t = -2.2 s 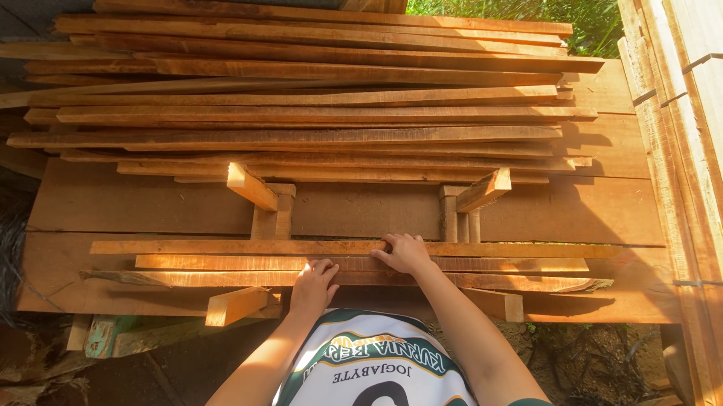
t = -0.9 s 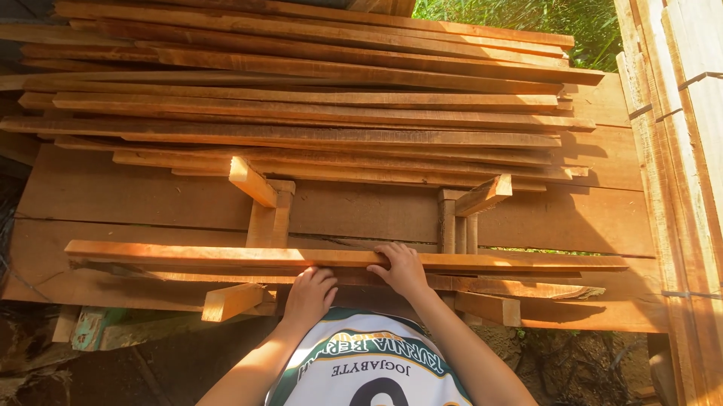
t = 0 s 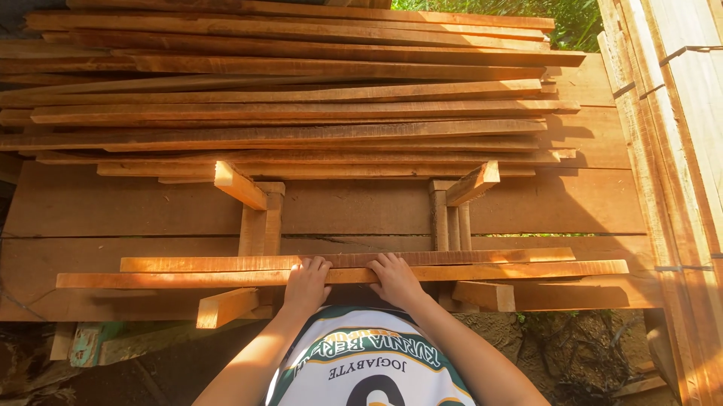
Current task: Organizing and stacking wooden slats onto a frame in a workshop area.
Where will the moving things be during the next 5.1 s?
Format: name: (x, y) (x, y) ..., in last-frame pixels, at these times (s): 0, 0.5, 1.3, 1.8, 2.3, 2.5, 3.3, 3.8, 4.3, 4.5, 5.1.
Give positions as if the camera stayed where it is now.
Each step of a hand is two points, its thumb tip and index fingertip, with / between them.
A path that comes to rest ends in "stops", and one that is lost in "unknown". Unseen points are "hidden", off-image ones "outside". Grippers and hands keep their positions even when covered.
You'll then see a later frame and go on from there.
reddish-brown wooden slat: (342, 275) (347, 267) (355, 218) (356, 206) stops
pale curved wooden slat: (277, 96) (277, 96) (277, 96) (277, 96) (294, 108) (307, 115) (359, 195) (336, 239) (340, 231) (345, 235) (343, 244)
left hand: (328, 289)/(329, 266) (328, 282)/(331, 262) (327, 241)/(328, 224) (320, 111)/(303, 95) (321, 123)/(299, 99) (308, 134)/(300, 110) (344, 213)/(318, 212) (338, 253)/(322, 247) (334, 238)/(329, 229) (340, 246)/(333, 229) (335, 277)/(337, 259)
right hand: (372, 286)/(370, 267) (365, 278)/(369, 260) (360, 228)/(374, 225) (364, 110)/(378, 87) (359, 121)/(376, 94) (370, 127)/(381, 111) (382, 196)/(394, 177) (366, 247)/(374, 233) (367, 239)/(374, 225) (366, 236)/(375, 227) (354, 243)/(371, 240)

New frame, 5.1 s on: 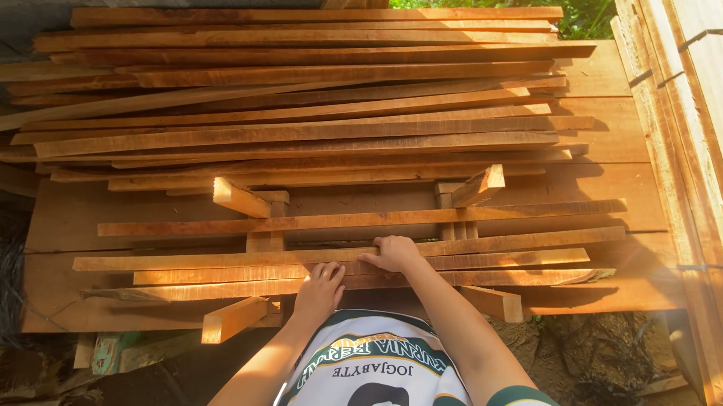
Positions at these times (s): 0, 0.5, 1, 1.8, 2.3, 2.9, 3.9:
pale curved wooden slat: (349, 255) (350, 249) (351, 246) (354, 246) (351, 251) (351, 253) (335, 268)
short wooden slat: (361, 267) (361, 267) (361, 267) (361, 267) (361, 267) (361, 267) (356, 240)
wooden slat with jagged tapered ends: (351, 283) (351, 283) (351, 283) (351, 283) (351, 283) (351, 283) (347, 255)
left hand: (342, 288)/(344, 269) (342, 292)/(344, 273) (344, 295)/(345, 273) (345, 290)/(347, 267) (346, 295)/(347, 264) (346, 295)/(351, 272) (345, 278)/(331, 253)
right hand: (360, 255)/(378, 249) (368, 257)/(383, 245) (366, 255)/(372, 239) (363, 252)/(375, 240) (357, 256)/(378, 247) (364, 259)/(380, 247) (372, 278)/(392, 268)

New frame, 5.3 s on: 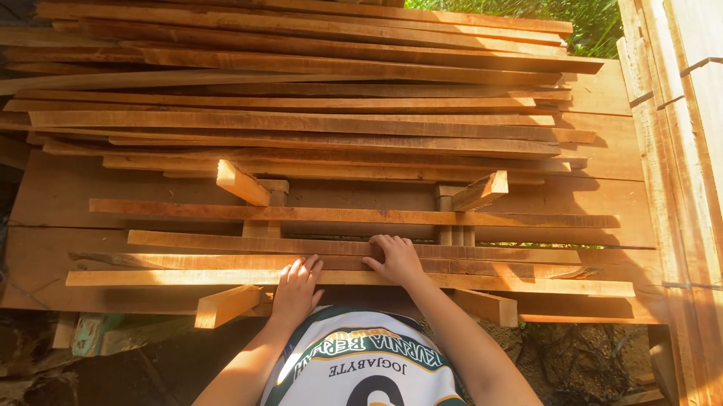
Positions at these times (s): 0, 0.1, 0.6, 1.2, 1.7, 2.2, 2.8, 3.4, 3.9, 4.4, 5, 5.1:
reddish-brown wooden slat: (355, 215) (355, 215) (355, 215) (355, 215) (355, 215) (355, 215) (355, 215) (359, 218) (354, 269) (349, 273) (345, 276) (344, 276)
left hand: (322, 292)/(321, 262) (323, 290)/(319, 259) (328, 286)/(321, 255) (331, 286)/(322, 255) (332, 288)/(311, 234) (329, 287)/(311, 237) (331, 286)/(312, 237) (334, 256)/(313, 226) (324, 279)/(324, 261) (322, 285)/(323, 265) stops
right hand: (366, 262)/(372, 243) (360, 259)/(372, 243) (360, 250)/(368, 236) (359, 251)/(363, 239) (357, 250)/(366, 240) (359, 291)/(366, 236) (369, 245)/(372, 232) (368, 227)/(378, 213) (367, 280)/(379, 261) (372, 286)/(377, 266) (370, 288)/(368, 266) (371, 289)/(368, 267)

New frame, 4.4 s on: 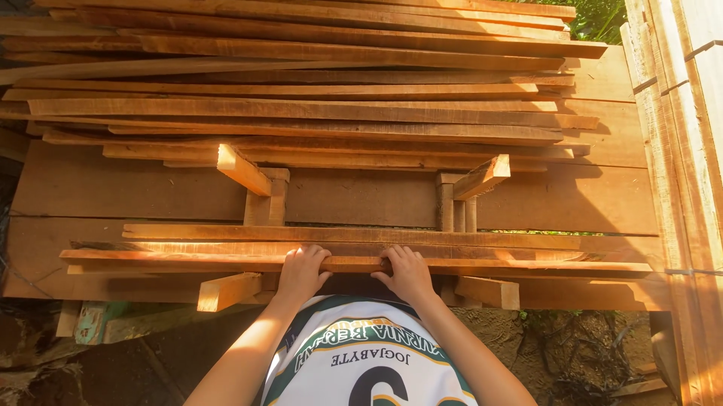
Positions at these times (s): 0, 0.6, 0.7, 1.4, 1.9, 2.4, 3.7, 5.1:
long orange-brown wooden slat: (343, 32) (343, 32) (343, 32) (343, 32) (343, 32) (343, 32) (343, 32) (349, 61)
left hand: (327, 275)/(328, 255) (327, 278)/(331, 257) (329, 279)/(331, 258) (332, 277)/(333, 260) (340, 276)/(342, 260) (345, 270)/(348, 260) (311, 73)/(296, 52) (312, 72)/(301, 61)
right hand: (376, 276)/(382, 256) (375, 278)/(373, 256) (376, 278)/(373, 257) (376, 278)/(374, 260) (365, 258)/(374, 238) (354, 243)/(372, 234) (390, 78)/(402, 56) (400, 82)/(406, 65)

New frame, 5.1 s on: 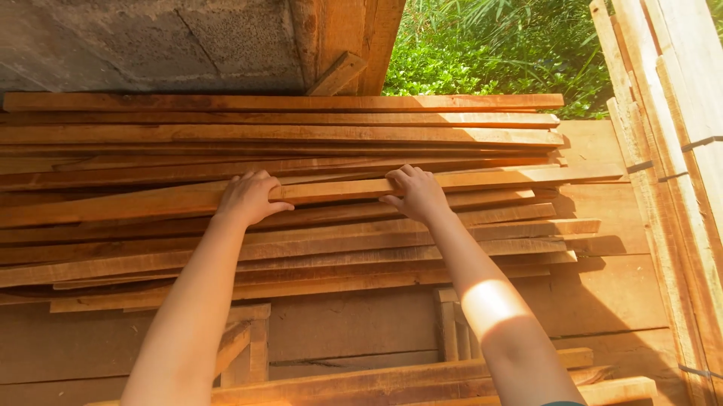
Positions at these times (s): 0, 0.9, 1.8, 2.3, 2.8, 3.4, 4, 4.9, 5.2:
long orange-brown wooden slat: (328, 192) (336, 388) (346, 387) (348, 385) (349, 385) (344, 396) (350, 390) (353, 390) outside
left hand: (289, 205)/(276, 189) (326, 396)/(314, 369) (328, 397)/(317, 373) (328, 394)/(320, 367) (328, 395)/(322, 364) (328, 405)/(322, 372) (328, 396)/(324, 366) (328, 397)/(324, 376) outside/(330, 387)
right hand: (386, 198)/(390, 178) (384, 400)/(391, 367) (376, 394)/(381, 371) (372, 387)/(379, 369) (361, 394)/(376, 372) (359, 404)/(368, 381) (363, 395)/(368, 378) (361, 404)/(368, 385) outside/(362, 397)

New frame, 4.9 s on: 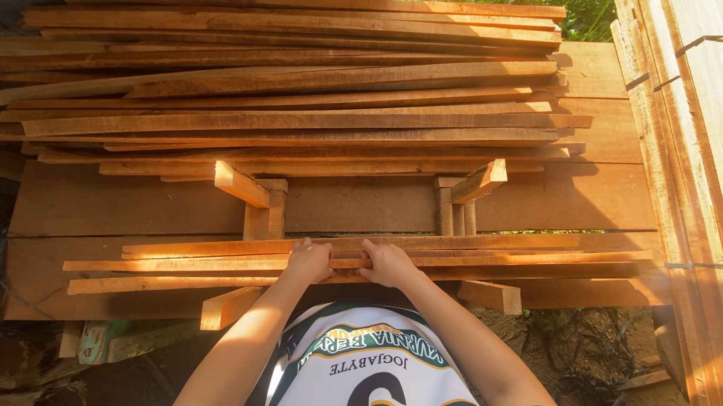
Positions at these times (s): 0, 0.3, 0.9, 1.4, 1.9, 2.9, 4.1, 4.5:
long orange-brown wooden slat: (352, 262) (350, 271) (343, 278) (343, 276) (342, 281) (342, 281) (350, 288) (352, 247)
long tan rough-sawn wooden slat: (307, 121) (307, 121) (307, 121) (307, 121) (307, 121) (358, 171) (342, 270) (342, 264)
left hand: (329, 274)/(326, 259) (328, 288)/(331, 265) (331, 292)/(331, 272) (344, 281)/(330, 277) (310, 134)/(292, 114) (318, 189)/(314, 164) (339, 304)/(335, 278) (336, 258)/(334, 243)
right hand: (360, 272)/(366, 257) (360, 283)/(361, 264) (365, 291)/(362, 269) (350, 285)/(368, 271) (352, 136)/(359, 117) (410, 187)/(418, 161) (373, 299)/(377, 271) (381, 259)/(384, 242)

